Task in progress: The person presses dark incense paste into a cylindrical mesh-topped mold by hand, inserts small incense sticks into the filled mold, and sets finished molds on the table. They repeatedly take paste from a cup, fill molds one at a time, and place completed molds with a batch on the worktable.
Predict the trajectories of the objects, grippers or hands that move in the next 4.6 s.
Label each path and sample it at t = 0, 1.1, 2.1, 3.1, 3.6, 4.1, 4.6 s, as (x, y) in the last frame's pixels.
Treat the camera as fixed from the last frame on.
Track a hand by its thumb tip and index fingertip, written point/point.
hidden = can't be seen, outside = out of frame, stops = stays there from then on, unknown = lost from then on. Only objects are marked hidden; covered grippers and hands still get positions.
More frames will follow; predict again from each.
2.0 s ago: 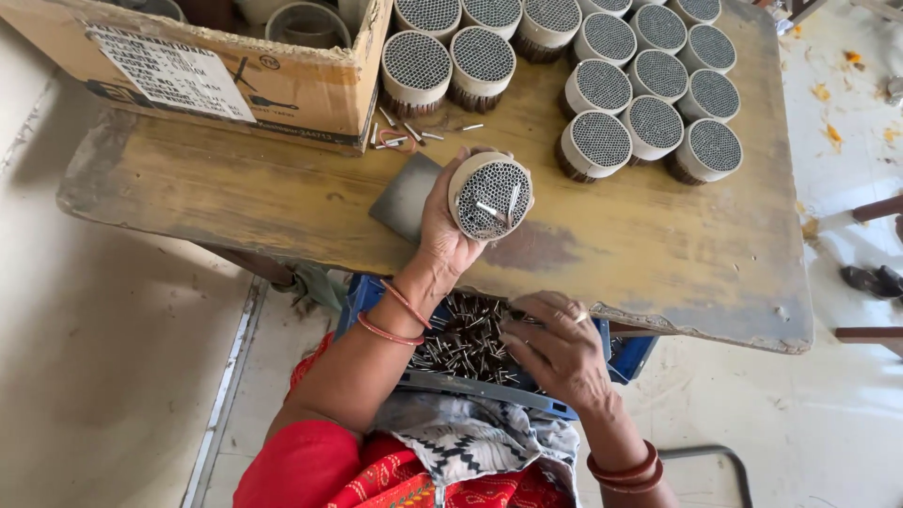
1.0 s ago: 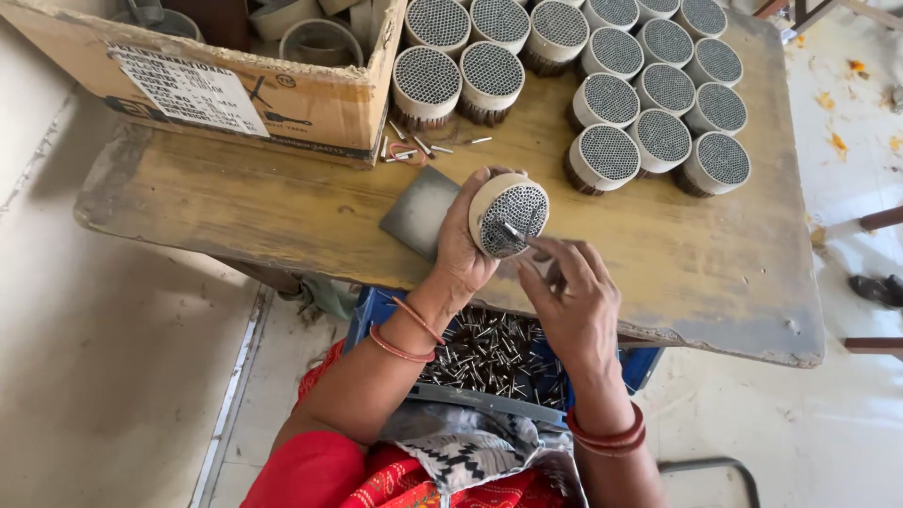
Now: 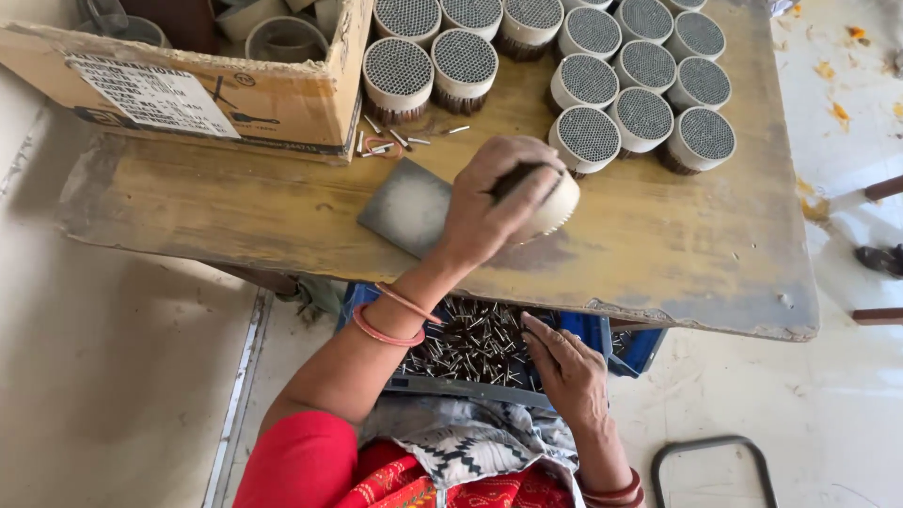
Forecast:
white ring mold packed with brown-tipped sticks: (538, 200) (548, 222) stops
large blue crate of small sticks: (473, 346) (472, 352) (478, 387) stops
bunch of small brown-tipped sticks: hidden hidden hidden (496, 354) (501, 359) (510, 368) (500, 351)
left hand: (536, 165)/(549, 160) (499, 307)/(518, 287) (475, 356)/(462, 309) (506, 329)/(515, 338) (513, 356)/(519, 349) (518, 345)/(525, 343) (510, 339)/(515, 338)
right hand: (527, 337)/(529, 311) (497, 369)/(510, 378) (490, 474)/(473, 459) (520, 366)/(516, 354) (506, 374)/(504, 359) (494, 387)/(509, 349) (512, 369)/(505, 358)

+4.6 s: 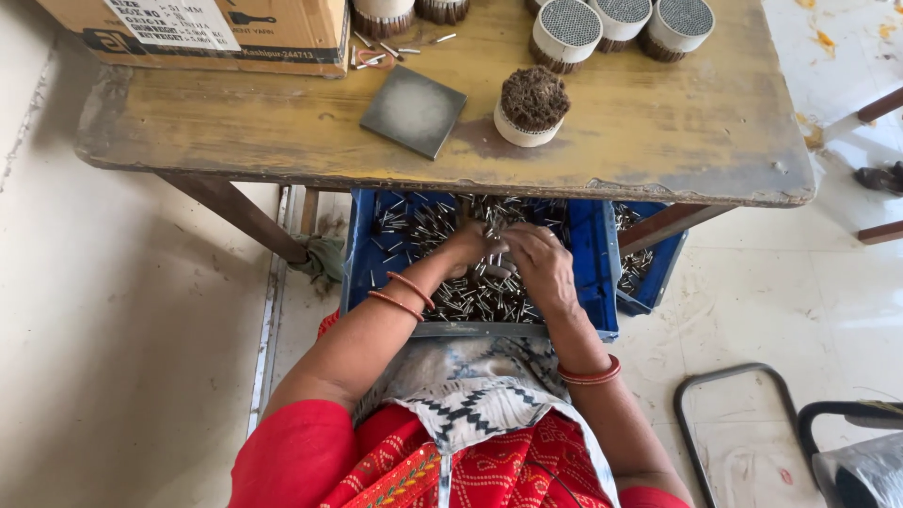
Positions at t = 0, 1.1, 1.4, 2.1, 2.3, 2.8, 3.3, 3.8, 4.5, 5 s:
left hand: (507, 245)/(512, 245) (502, 244)/(505, 232) (506, 231)/(509, 227) (508, 248)/(515, 240) (511, 221)/(521, 223) (513, 243)/(519, 230) (511, 241)/(513, 236) (511, 227)/(514, 215) (509, 226)/(513, 221) (504, 243)/(508, 236)
right hand: (507, 246)/(500, 234) (497, 244)/(500, 221) (509, 244)/(501, 232) (504, 251)/(497, 238) (535, 229)/(530, 217) (494, 253)/(508, 216) (517, 232)/(516, 222) (524, 236)/(523, 224) (520, 237)/(522, 230) (497, 250)/(500, 238)

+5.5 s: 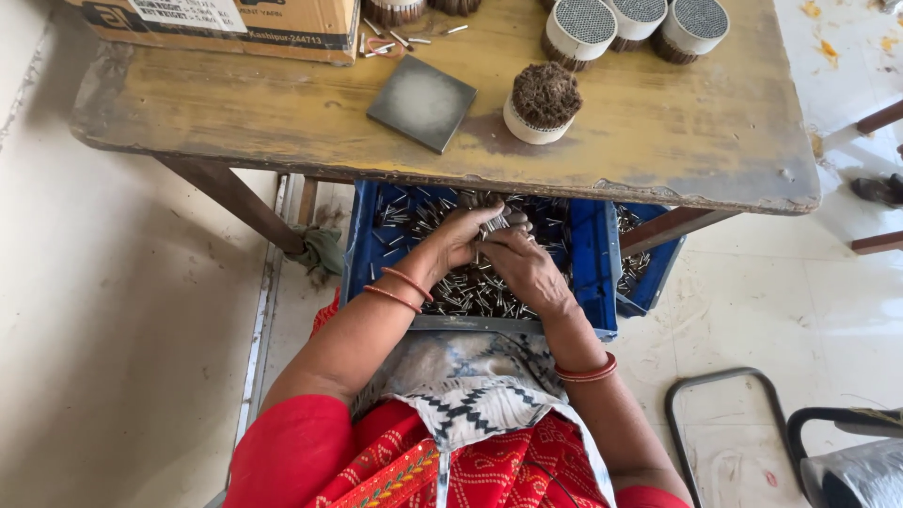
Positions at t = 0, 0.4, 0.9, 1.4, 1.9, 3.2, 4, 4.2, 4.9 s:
bunch of small brown-tipped sticks: (494, 229) (499, 246) (502, 237) (500, 228) (529, 234) (522, 238) hidden hidden (532, 244)
left hand: (502, 203)/(513, 210) (511, 210)/(514, 210) (518, 250)/(524, 234) (501, 205)/(513, 207) (523, 229)/(528, 227) (517, 244)/(523, 233) (516, 252)/(523, 238) (506, 236)/(501, 230) (511, 276)/(516, 269)
right hand: (490, 255)/(484, 236) (510, 243)/(508, 226) (483, 272)/(501, 204) (497, 253)/(489, 239) (536, 222)/(535, 213) (506, 234)/(520, 205) (488, 261)/(493, 210) (490, 262)/(509, 208) (538, 213)/(546, 238)

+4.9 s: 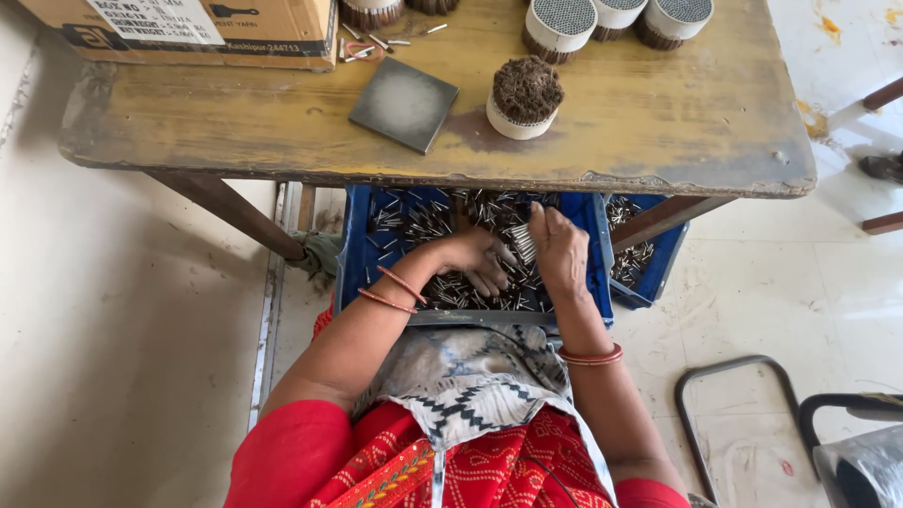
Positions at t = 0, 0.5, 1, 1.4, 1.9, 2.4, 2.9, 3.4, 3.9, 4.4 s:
white ring mold packed with brown-tipped sticks: (523, 97) (523, 97) (523, 97) (523, 97) (523, 97) (523, 97) (526, 92) (541, 112) stops
bunch of small brown-tipped sticks: (523, 241) (508, 253) (506, 233) (518, 240) (538, 211) (623, 118) (611, 93) stops
left hand: (505, 273)/(511, 266) (517, 280)/(522, 273) (515, 259)/(518, 221) (521, 274)/(528, 228) (532, 213)/(527, 201) (637, 151)/(611, 90) (546, 134)/(505, 9) (550, 151)/(553, 26) (548, 143)/(561, 30) (564, 153)/(552, 28)
right hand: (530, 210)/(539, 235) (494, 228)/(516, 245) (507, 246)/(519, 221) (516, 249)/(516, 238) (532, 229)/(535, 217) (510, 242)/(507, 229) (494, 237)/(495, 227) (552, 125)/(542, 113) (557, 137)/(543, 126) (566, 137)/(553, 127)

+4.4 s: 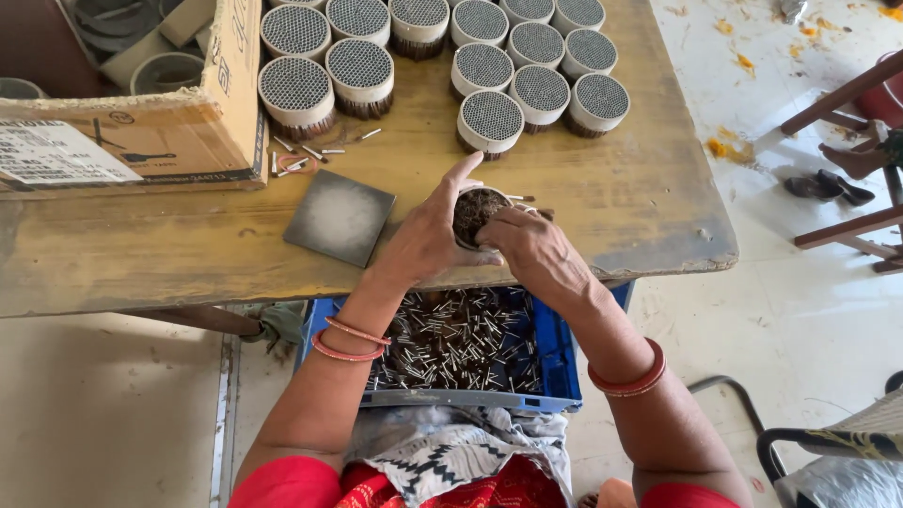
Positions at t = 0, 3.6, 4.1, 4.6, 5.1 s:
right hand: (500, 246)/(486, 237) outside outside unknown

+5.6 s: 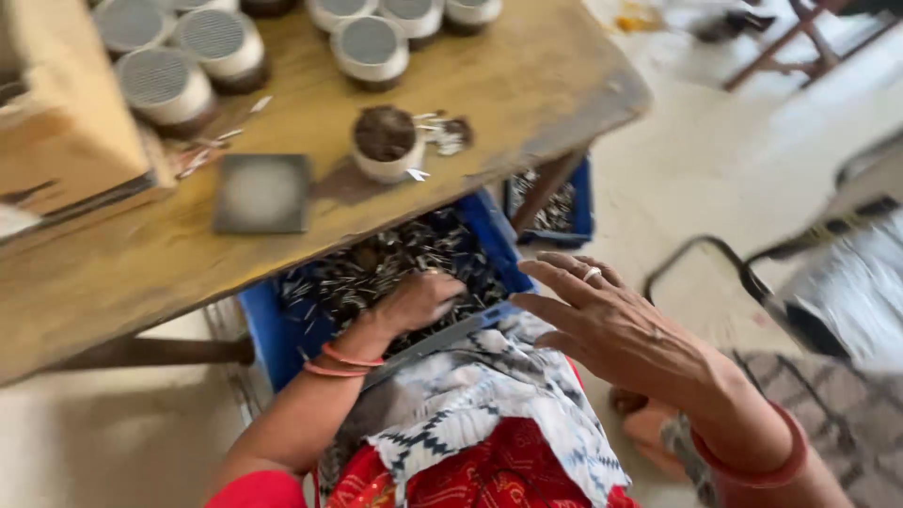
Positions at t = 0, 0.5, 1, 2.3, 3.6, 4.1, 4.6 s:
white ring mold packed with brown-tipped sticks: (387, 143) (387, 143) (346, 184) (334, 185) (295, 197) (295, 197) (321, 198)
bunch of small brown-tipped sticks: (446, 134) (446, 134) (446, 134) (446, 134) (375, 183) (358, 187) (437, 206)
left hand: (451, 306)/(458, 299) (380, 282)/(359, 258) (388, 223)/(309, 132) (386, 227)/(283, 133) (344, 208)/(305, 159) (324, 196)/(315, 190) (379, 227)/(307, 146)
right hand: (539, 356)/(511, 309) (393, 218)/(390, 199) (389, 219)/(390, 206) (368, 215)/(357, 131) (389, 182)/(380, 174) (342, 197)/(334, 174) (422, 195)/(408, 197)

